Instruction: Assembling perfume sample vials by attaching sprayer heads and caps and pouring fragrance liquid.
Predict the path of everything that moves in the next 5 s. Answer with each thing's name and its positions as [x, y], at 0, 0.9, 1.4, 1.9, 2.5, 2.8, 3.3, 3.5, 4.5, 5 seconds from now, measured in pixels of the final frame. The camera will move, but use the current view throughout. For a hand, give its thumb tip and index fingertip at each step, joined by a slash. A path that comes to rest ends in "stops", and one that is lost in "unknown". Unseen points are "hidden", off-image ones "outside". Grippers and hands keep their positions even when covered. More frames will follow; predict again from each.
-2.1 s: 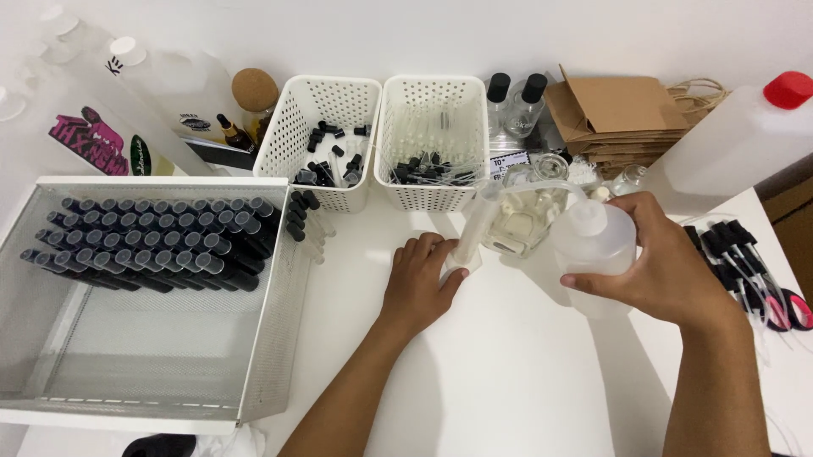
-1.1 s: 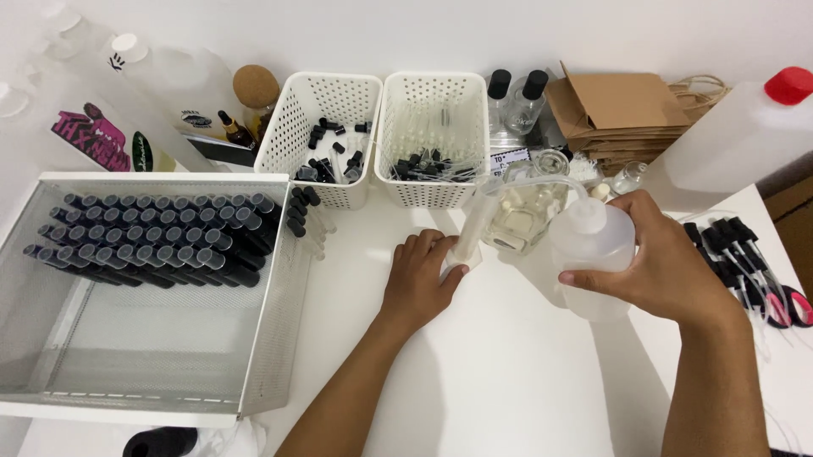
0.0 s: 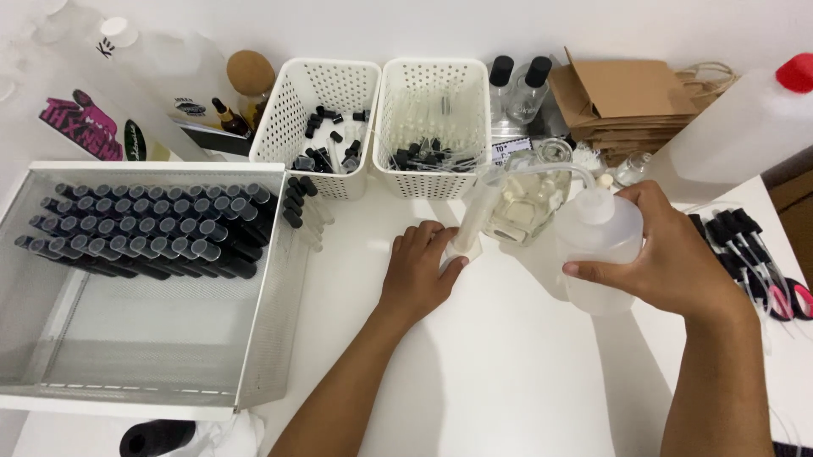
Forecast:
translucent squeeze wash bottle: [598, 241] [599, 243] [599, 242] [598, 239] [621, 201] [608, 199] [616, 196] stops
clear glass sample vial: hidden hidden hidden hidden hidden hidden hidden hidden [421, 59] [376, 203]
left hand: [462, 261]/[454, 231] [461, 261]/[454, 231] [461, 260]/[454, 232] [461, 260]/[455, 231] [462, 260]/[455, 231] [461, 259]/[455, 229] [449, 241]/[453, 230] [436, 185]/[439, 178] [426, 58]/[419, 49] [347, 158]/[343, 166]
right hand: [569, 273]/[614, 213] [572, 271]/[613, 215] [570, 272]/[614, 215] [572, 273]/[614, 196] [600, 230]/[652, 166] [587, 227]/[637, 158] [629, 248]/[711, 131] [663, 246]/[685, 183] [559, 288]/[556, 248] [505, 240]/[524, 191]

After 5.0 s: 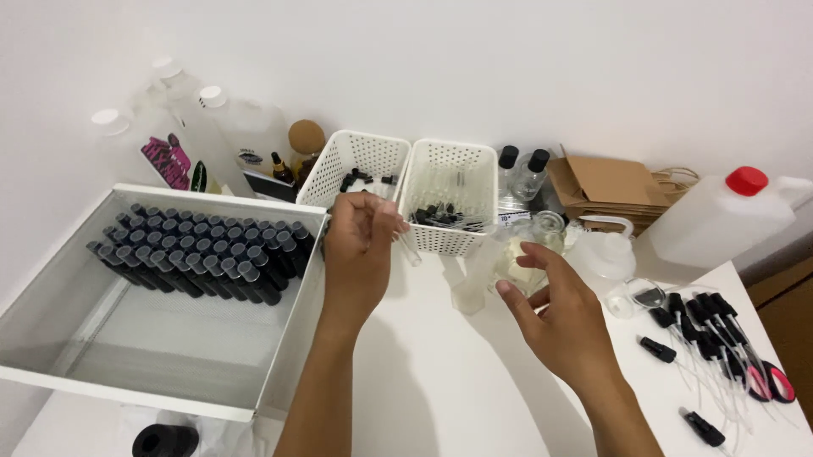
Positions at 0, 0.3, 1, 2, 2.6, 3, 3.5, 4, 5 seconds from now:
plastic graduated cylinder: [481, 269] [484, 266] [485, 262] [518, 257] [510, 272] [509, 255] [517, 257] stops
clear glass sample vial: [404, 241] [382, 231] [384, 212] [419, 214] [444, 237] [456, 249] [462, 253] [464, 255] [465, 259]
left hand: [387, 204]/[382, 210] [372, 204]/[380, 208] [373, 205]/[391, 204] [410, 225]/[434, 209] [440, 245]/[451, 232] [454, 259]/[462, 244] [461, 262]/[467, 250] [461, 263]/[473, 248] [456, 264]/[472, 259]
right hand: [506, 287]/[524, 249] [476, 259]/[502, 234] [497, 248]/[501, 228] [525, 236]/[531, 222] [507, 263]/[501, 235] [506, 266]/[497, 222] [504, 267]/[503, 233] [500, 269]/[498, 232] [501, 266]/[491, 231]

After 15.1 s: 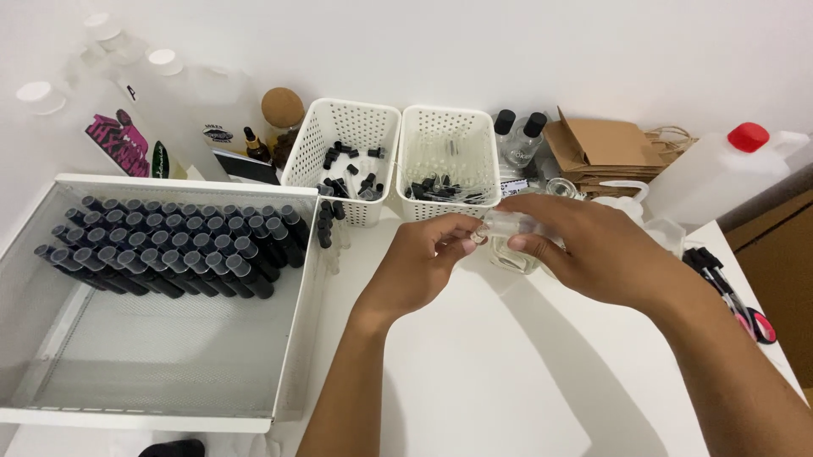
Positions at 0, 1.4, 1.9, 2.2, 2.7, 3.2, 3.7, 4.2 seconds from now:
clear glass sample vial: [476, 236] [442, 226] [484, 227] [519, 225] [515, 224] [532, 215] stops
left hand: [471, 240]/[485, 238] [445, 223]/[438, 210] [495, 237]/[486, 213] [441, 211]/[442, 191] [353, 133]/[353, 142] [350, 145]/[357, 130] [408, 188]/[417, 197] [404, 179]/[411, 180]
right hand: [516, 240]/[500, 212] [541, 238]/[552, 226] [482, 252]/[482, 232] [516, 239]/[514, 221] [514, 242]/[508, 222] [529, 237]/[522, 225] stops

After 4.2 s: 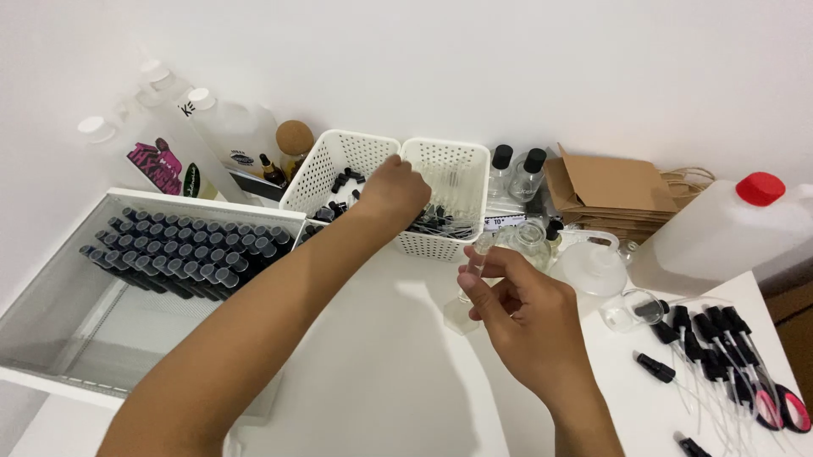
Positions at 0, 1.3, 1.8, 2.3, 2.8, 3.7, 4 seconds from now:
clear glass sample vial: [478, 259] [400, 292] [417, 277] [421, 269] [421, 268] [415, 266] [415, 257]
black sprayer head with dip tube: hidden [325, 218] [398, 229] [405, 231] [415, 242] [407, 237] [404, 224]
left hand: [395, 206]/[404, 207] [348, 226]/[344, 235] [400, 233]/[445, 236] [411, 239]/[443, 218] [388, 241]/[396, 219] [407, 243]/[420, 245] [400, 228]/[419, 230]
right hand: [466, 280]/[469, 268] [397, 310]/[396, 293] [414, 293]/[415, 270] [420, 289]/[419, 252] [419, 286]/[413, 267] [426, 284]/[419, 279] [414, 284]/[420, 260]

